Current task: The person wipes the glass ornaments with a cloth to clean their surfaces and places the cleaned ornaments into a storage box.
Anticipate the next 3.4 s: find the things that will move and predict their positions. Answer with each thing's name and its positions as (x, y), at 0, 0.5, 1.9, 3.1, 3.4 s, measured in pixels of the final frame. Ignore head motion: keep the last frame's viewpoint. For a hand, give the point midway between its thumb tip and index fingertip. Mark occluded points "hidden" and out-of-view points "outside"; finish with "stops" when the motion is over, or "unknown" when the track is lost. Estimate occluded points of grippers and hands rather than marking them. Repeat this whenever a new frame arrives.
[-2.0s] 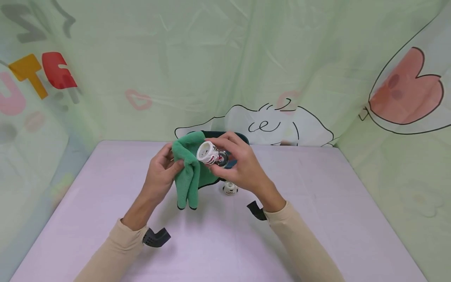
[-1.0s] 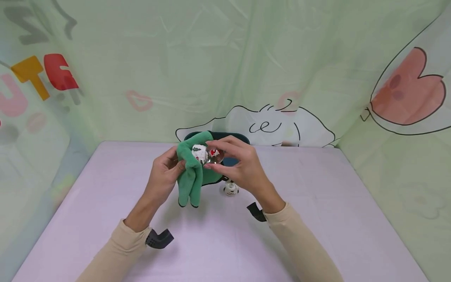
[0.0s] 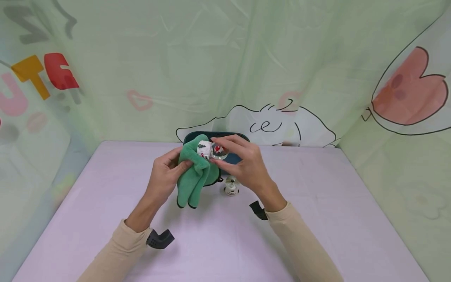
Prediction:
green cleaning cloth: (194, 171) (191, 169) (197, 171) (171, 180) (164, 184)
snow globe with red figure: (213, 150) (209, 160) (212, 148) (212, 141) (209, 143)
left hand: (203, 154) (201, 152) (205, 156) (178, 165) (172, 169)
right hand: (223, 150) (221, 159) (226, 151) (222, 139) (218, 142)

